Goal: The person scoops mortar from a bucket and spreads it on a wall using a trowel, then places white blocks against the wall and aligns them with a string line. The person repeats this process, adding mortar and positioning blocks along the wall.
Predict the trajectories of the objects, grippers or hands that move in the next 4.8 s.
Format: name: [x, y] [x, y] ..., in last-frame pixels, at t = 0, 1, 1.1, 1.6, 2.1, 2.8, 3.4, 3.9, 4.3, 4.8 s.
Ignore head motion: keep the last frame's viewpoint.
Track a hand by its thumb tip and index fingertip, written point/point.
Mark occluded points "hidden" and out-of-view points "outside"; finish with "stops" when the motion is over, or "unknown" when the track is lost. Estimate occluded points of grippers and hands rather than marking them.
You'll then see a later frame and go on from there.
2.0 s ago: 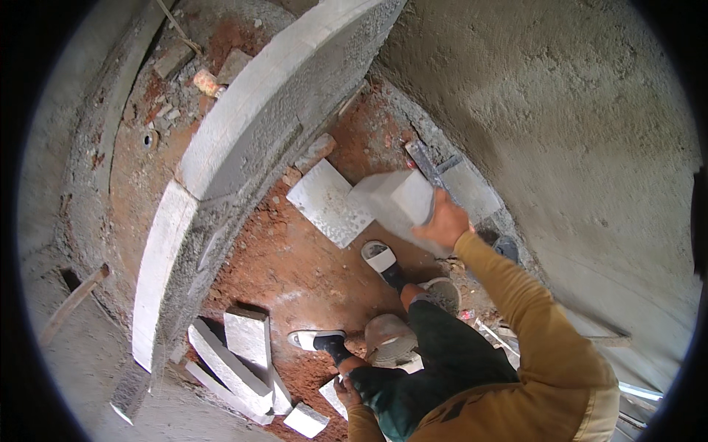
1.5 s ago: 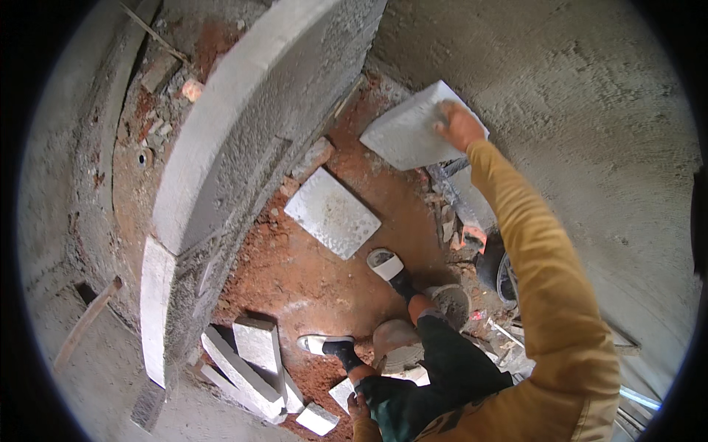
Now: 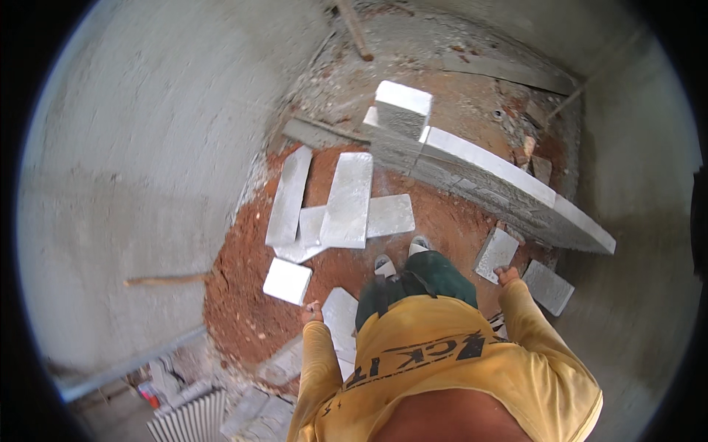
thin string line with nail: hidden hidden hidden [302, 123] [302, 123] [302, 123] [269, 109] [270, 107] [307, 113] [361, 119]
left hand: [318, 301]/[318, 305] [255, 270]/[256, 273] [259, 267]/[260, 270] [273, 298]/[273, 301] [279, 317]/[284, 325] [209, 135]/[206, 135] [227, 103]/[228, 101] [225, 103]/[227, 100] [232, 102]/[233, 99] [345, 101]/[347, 97]
right hand: [495, 270]/[499, 270] [438, 271]/[444, 271] [439, 279]/[443, 279] [437, 249]/[442, 250] [455, 254]/[460, 246] [364, 337]/[371, 342] [344, 302]/[348, 306] [339, 299]/[345, 305] [332, 293]/[339, 303] [339, 289]/[344, 295]

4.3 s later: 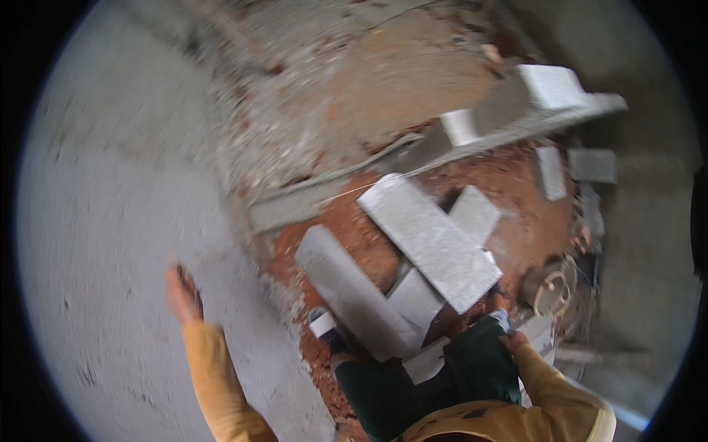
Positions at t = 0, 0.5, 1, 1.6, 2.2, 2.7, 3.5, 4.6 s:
thin string line with nail: [343, 193] [429, 141] hidden hidden hidden hidden hidden hidden
left hand: [182, 272]/[178, 266] [512, 138]/[514, 126] [525, 80]/[528, 63] [648, 159]/[651, 149] [556, 210]/[545, 210] [581, 129]/[573, 129] [604, 150]/[595, 149] unknown
right hand: [500, 338]/[506, 337] [509, 331]/[510, 329] [508, 356]/[506, 358] [562, 326]/[561, 329] [622, 282]/[617, 283] [589, 305]/[581, 312] [619, 252]/[613, 256] [610, 246]/[606, 246]

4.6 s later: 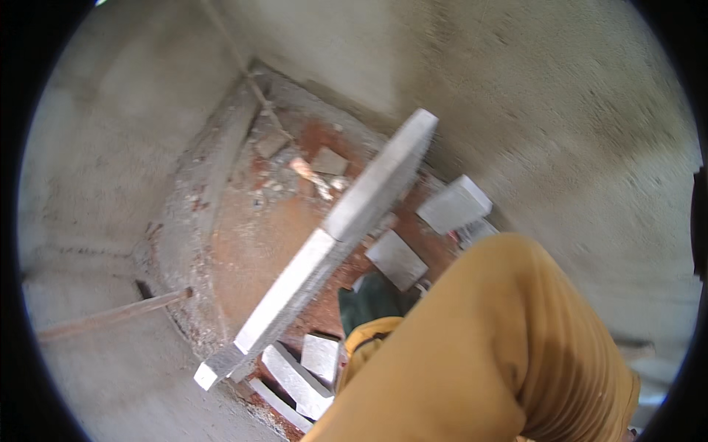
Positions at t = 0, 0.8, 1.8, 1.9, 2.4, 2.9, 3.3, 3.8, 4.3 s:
thin string line with nail: hidden hidden hidden hidden [302, 223] [293, 225] [286, 227] [308, 187] hidden
left hand: [579, 373]/[591, 365] [389, 271]/[387, 267] [409, 119]/[404, 115] [410, 119]/[405, 115] [327, 166]/[322, 157] [247, 276]/[242, 269] [317, 228]/[317, 228] [336, 210]/[337, 208] [325, 208]/[324, 202]
right hand: [481, 323]/[481, 320] [457, 304]/[459, 302] [411, 242]/[412, 235] [411, 242]/[412, 236] [409, 249]/[409, 243] [405, 252]/[405, 246] [403, 256]/[405, 248] stops

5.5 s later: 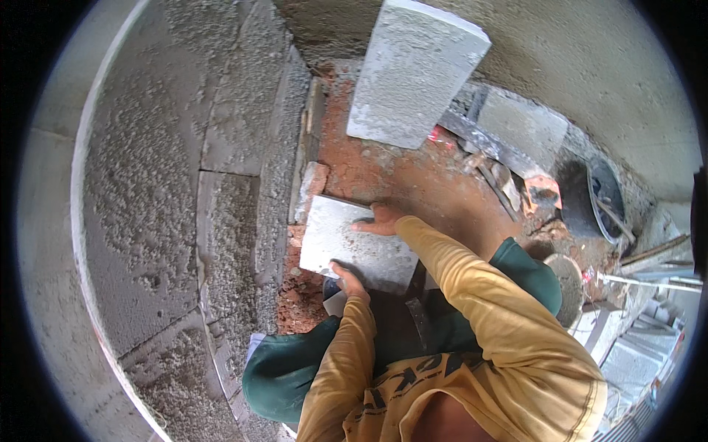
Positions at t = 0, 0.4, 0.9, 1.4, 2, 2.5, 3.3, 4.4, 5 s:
short speckled white block: [358, 244] [359, 250] [364, 222] [363, 239] [343, 217] hidden hidden hidden hidden
left hand: [331, 263]/[342, 276] [323, 271]/[334, 279] [333, 254]/[350, 253] [337, 268]/[358, 257] [299, 272]/[258, 255] unknown
right hand: [355, 229]/[377, 209] [354, 242]/[377, 209] [348, 226]/[364, 197] [376, 244]/[378, 200] [464, 297]/[474, 168] unknown

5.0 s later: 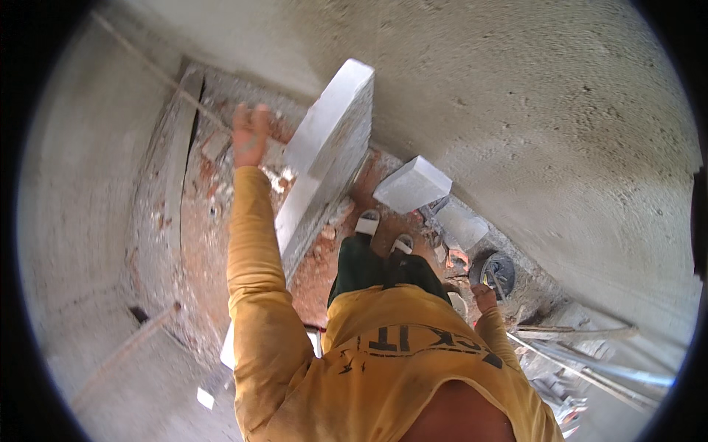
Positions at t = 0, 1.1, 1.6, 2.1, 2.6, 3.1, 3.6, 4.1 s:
thin string line with nail: hidden [290, 228] [319, 195] [350, 163] [342, 185] [323, 219] [317, 222] hidden
left hand: [268, 116]/[247, 108] [283, 232]/[281, 230] [313, 179]/[315, 183] [344, 154]/[347, 158] [343, 149]/[342, 141] [362, 160]/[365, 149] [355, 149]/[360, 146] [352, 118]/[348, 105]
right hand: [472, 288]/[473, 287] [468, 303]/[474, 304] [378, 221]/[385, 207] [351, 164]/[355, 160] [363, 162]/[367, 162] [365, 167]/[370, 165] [402, 267]/[402, 264] [427, 250]/[427, 249]

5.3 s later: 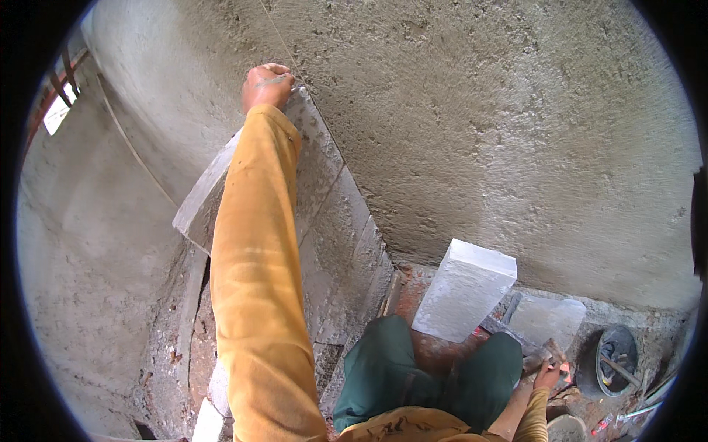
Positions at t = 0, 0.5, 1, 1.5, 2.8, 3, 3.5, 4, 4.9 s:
small rusty hatchet: [550, 354] [574, 328] [549, 270] [498, 229] [485, 236] [468, 213] [293, 58] [288, 62] [343, 31]
thin string line with nail: [295, 86] [303, 83] [306, 85] [308, 82] [308, 80] [309, 81] [314, 77] [318, 74] hidden
left hand: [289, 79]/[284, 71] [294, 83]/[294, 79] [299, 84]/[299, 78] [302, 80]/[300, 78] [300, 81]/[297, 76] [303, 81]/[300, 77] [309, 78]/[304, 76] [312, 75]/[306, 69] [313, 79]/[320, 80]
right hand: [547, 361]/[555, 357] [571, 337]/[577, 329] [552, 286]/[553, 271] [508, 239]/[508, 214] [492, 245]/[494, 226] [470, 227]/[476, 210] [314, 74]/[325, 57] [305, 72]/[318, 63] [345, 58]/[357, 40]

